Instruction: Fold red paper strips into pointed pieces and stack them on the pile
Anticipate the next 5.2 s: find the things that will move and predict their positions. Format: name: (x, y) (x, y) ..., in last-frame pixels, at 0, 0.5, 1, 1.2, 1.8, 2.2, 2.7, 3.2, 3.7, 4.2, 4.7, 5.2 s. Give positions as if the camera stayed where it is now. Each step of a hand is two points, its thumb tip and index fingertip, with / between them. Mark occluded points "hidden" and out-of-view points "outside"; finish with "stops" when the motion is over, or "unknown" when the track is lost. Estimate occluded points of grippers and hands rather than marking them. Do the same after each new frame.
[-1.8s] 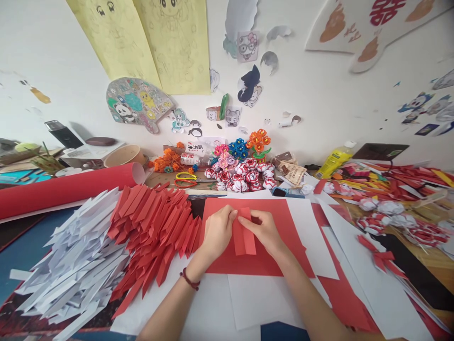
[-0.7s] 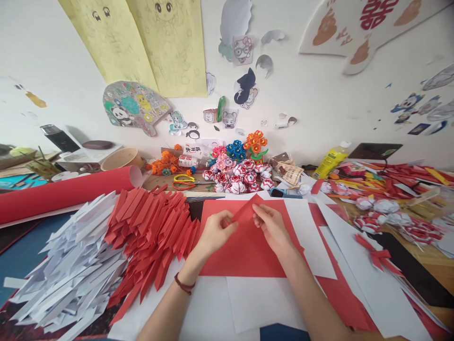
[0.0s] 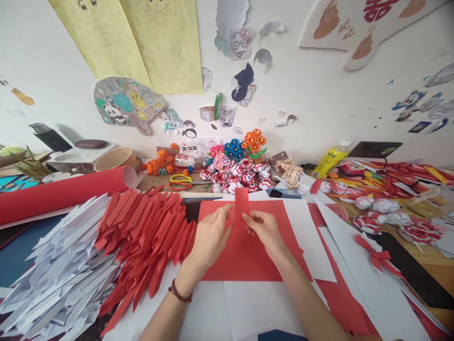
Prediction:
small red paper strip: (241, 212) (242, 210) (241, 211) (241, 211) (242, 208) (242, 208) (242, 209) (243, 208) (245, 209) (247, 215) (242, 232) (241, 234)
left hand: (230, 225)/(234, 211) (231, 226)/(238, 226) (235, 219)/(231, 219) (235, 219)/(232, 226) (236, 219)/(229, 227) (236, 220)/(229, 231) (233, 218)/(231, 228) (236, 219)/(232, 231) (237, 221)/(234, 233) (237, 222)/(234, 234) (231, 216)/(231, 214) (233, 222)/(233, 225)
right hand: (243, 213)/(249, 227) (244, 214)/(252, 226) (241, 219)/(237, 220) (240, 221)/(235, 220) (239, 224)/(235, 224) (239, 224)/(236, 224) (239, 225)/(237, 224) (240, 222)/(238, 222) (241, 221)/(240, 221) (247, 212)/(251, 223) (238, 221)/(250, 231) (236, 223)/(249, 234)

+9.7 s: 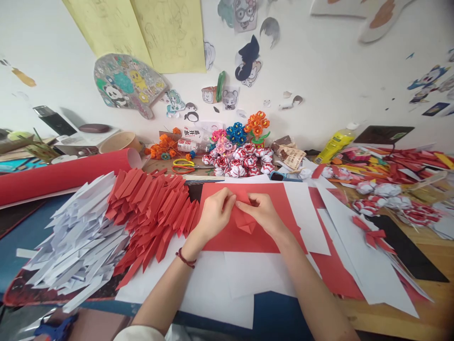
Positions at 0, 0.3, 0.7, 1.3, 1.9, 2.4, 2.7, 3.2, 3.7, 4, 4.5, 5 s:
small red paper strip: (244, 212) (245, 212) (246, 212) (239, 186) (246, 189) (247, 194) (243, 190) stops
left hand: (235, 197)/(233, 205) (236, 197)/(231, 208) (235, 197)/(231, 208) (230, 190)/(226, 194) (238, 198)/(232, 205) (237, 202)/(232, 209) (235, 199)/(229, 207) (238, 198)/(234, 206) (234, 205)/(241, 204) (235, 205)/(242, 205) (240, 199)/(235, 199) (239, 198)/(235, 202)
right hand: (238, 202)/(244, 210) (239, 200)/(245, 208) (239, 201)/(245, 210) (238, 203)/(235, 198) (241, 199)/(242, 201) (240, 204)/(243, 208) (244, 200)/(246, 205) (244, 196)/(241, 200) (247, 197)/(250, 206) (245, 198)/(248, 207) (245, 201)/(241, 204) (243, 202)/(239, 203)

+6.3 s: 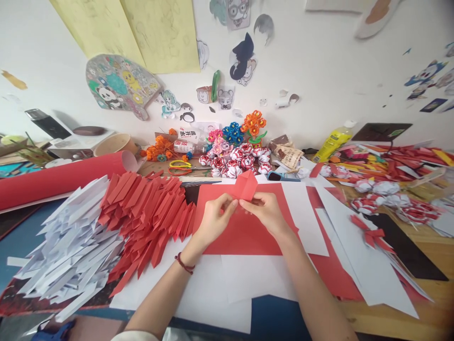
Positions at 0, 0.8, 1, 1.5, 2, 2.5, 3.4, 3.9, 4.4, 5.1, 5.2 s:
small red paper strip: (245, 188) (241, 199) (241, 200) (237, 211) (237, 211) (239, 213) (239, 215) stops
left hand: (238, 202)/(236, 210) (229, 204)/(226, 211) (228, 203)/(228, 205) (226, 209)/(227, 207) (227, 211)/(231, 206) (227, 210)/(234, 208) (232, 216)/(230, 218) (232, 217)/(227, 220) (228, 218)/(231, 218) (227, 218)/(234, 214) (227, 218)/(234, 214)
right hand: (242, 201)/(243, 206) (256, 189)/(254, 191) (253, 194)/(254, 194) (246, 214)/(250, 214) (247, 211)/(246, 206) (250, 210)/(244, 207) (250, 213)/(248, 217) (250, 215)/(249, 220) (258, 217)/(244, 216) stops

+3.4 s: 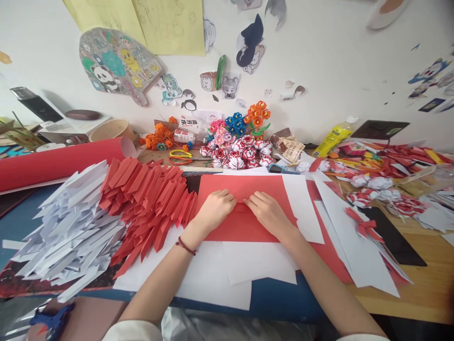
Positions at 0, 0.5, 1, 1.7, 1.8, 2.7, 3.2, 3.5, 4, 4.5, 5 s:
left hand: (234, 205)/(232, 207) (234, 206)/(229, 209) (230, 207)/(233, 207) (229, 207)/(236, 203) (229, 207)/(236, 204) (229, 207)/(235, 203) (226, 209)/(232, 198) (229, 209)/(228, 209) (229, 206)/(230, 208) stops
right hand: (252, 202)/(250, 206) (252, 204)/(250, 209) (259, 207)/(245, 205) (260, 206)/(246, 202) (260, 206)/(246, 202) (259, 207)/(245, 199) (259, 209)/(249, 196) (256, 211)/(250, 205) (252, 209)/(249, 208) (248, 205)/(251, 206) (249, 203)/(252, 206)

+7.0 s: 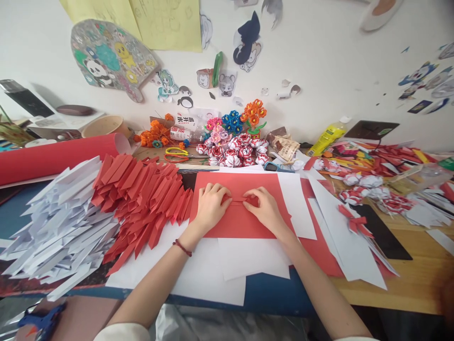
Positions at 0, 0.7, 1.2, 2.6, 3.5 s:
left hand: (230, 198)/(230, 197) (226, 202)/(228, 203) (233, 201)/(231, 204) (233, 203)/(231, 204) (236, 205)/(235, 208)
right hand: (246, 202)/(244, 197) (250, 203)/(245, 205) (240, 201)/(243, 205) (249, 203)/(244, 204) (245, 204)/(243, 208)

